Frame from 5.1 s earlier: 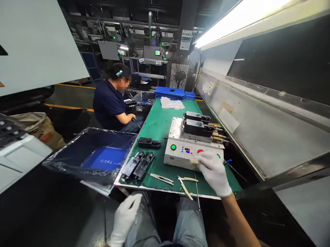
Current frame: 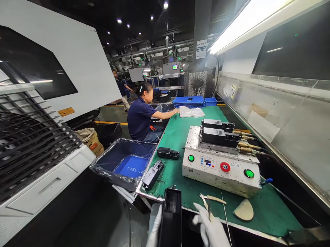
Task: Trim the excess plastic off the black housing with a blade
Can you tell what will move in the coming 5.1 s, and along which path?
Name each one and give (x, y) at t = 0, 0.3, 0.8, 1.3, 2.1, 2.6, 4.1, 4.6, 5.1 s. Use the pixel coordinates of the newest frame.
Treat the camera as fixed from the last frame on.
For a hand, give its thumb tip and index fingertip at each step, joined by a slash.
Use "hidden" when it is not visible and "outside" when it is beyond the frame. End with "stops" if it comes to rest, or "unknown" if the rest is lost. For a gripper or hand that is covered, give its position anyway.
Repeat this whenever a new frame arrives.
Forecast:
black plastic housing: (171, 218) (167, 218) (162, 224) (160, 224) (156, 223) (153, 221) hidden (159, 232) (166, 240)
small metal trimming blade: (209, 212) (189, 219) (167, 207) (164, 207) (163, 215) (161, 215) (155, 216) (176, 203) (177, 196)
left hand: (162, 197)/(165, 203) (158, 194)/(164, 199) (152, 207)/(159, 199) unknown
right hand: (196, 209)/(192, 211) (187, 213)/(183, 218) (168, 207)/(162, 213) (167, 208)/(160, 216) (163, 212)/(161, 233) (164, 212)/(160, 230) (158, 215)/(150, 214) (179, 203)/(174, 216) (173, 191)/(185, 212)

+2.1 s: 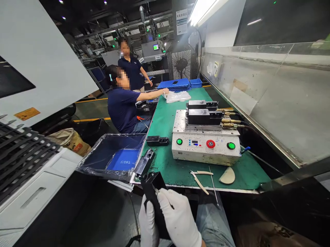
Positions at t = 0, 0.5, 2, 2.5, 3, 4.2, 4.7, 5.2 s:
black plastic housing: (157, 202) (154, 201) hidden (160, 209) (167, 213) (165, 198) (164, 190) (153, 179)
small metal trimming blade: (161, 195) (160, 195) (154, 197) (172, 182) (172, 177) (168, 209) (172, 221) (177, 204)
right hand: (161, 192)/(162, 209) (162, 192)/(160, 207) (157, 196)/(149, 197) (174, 182)/(171, 193) (168, 173)/(181, 187) (169, 205)/(183, 217) (173, 214)/(188, 224) (179, 201)/(174, 219)

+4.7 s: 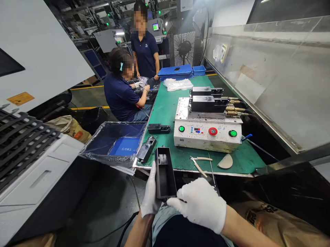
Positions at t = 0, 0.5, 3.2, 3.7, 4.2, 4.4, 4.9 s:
black plastic housing: (165, 174) (154, 164) (158, 122) stops
black plastic housing: (146, 149) (146, 149) hidden (138, 160) (138, 160) (139, 161) (145, 163)
small metal trimming blade: (172, 200) (176, 186) (164, 191) (166, 189) (166, 189) (165, 188) (174, 177)
left hand: (155, 161)/(165, 160) (141, 162)/(148, 156) unknown
right hand: (172, 194)/(186, 203) (178, 184)/(173, 198) (165, 191)/(162, 196) (167, 189)/(162, 192) (168, 188)/(163, 191) (169, 187)/(166, 194) (175, 178)/(174, 182)

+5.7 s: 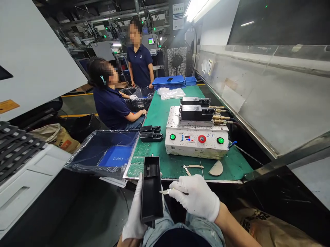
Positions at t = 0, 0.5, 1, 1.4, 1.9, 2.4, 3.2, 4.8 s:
black plastic housing: (152, 190) (156, 206) (156, 198) (154, 198) (151, 196) (147, 194) (150, 197) (162, 188)
small metal trimming blade: (168, 192) (175, 157) (156, 178) (157, 178) (157, 177) (157, 181) (161, 168) (165, 204)
left hand: (148, 174)/(161, 176) (153, 183)/(168, 187) (147, 184)/(153, 178) (147, 187)/(152, 179) (146, 187)/(149, 181) (146, 195)/(144, 184) (141, 180)/(154, 176) (154, 170)/(165, 171)
right hand: (170, 187)/(177, 193) (177, 158)/(182, 165) (159, 179)/(154, 186) (160, 179)/(157, 192) (159, 178)/(157, 191) (157, 180)/(156, 195) (164, 166)/(164, 182) (164, 201)/(177, 214)

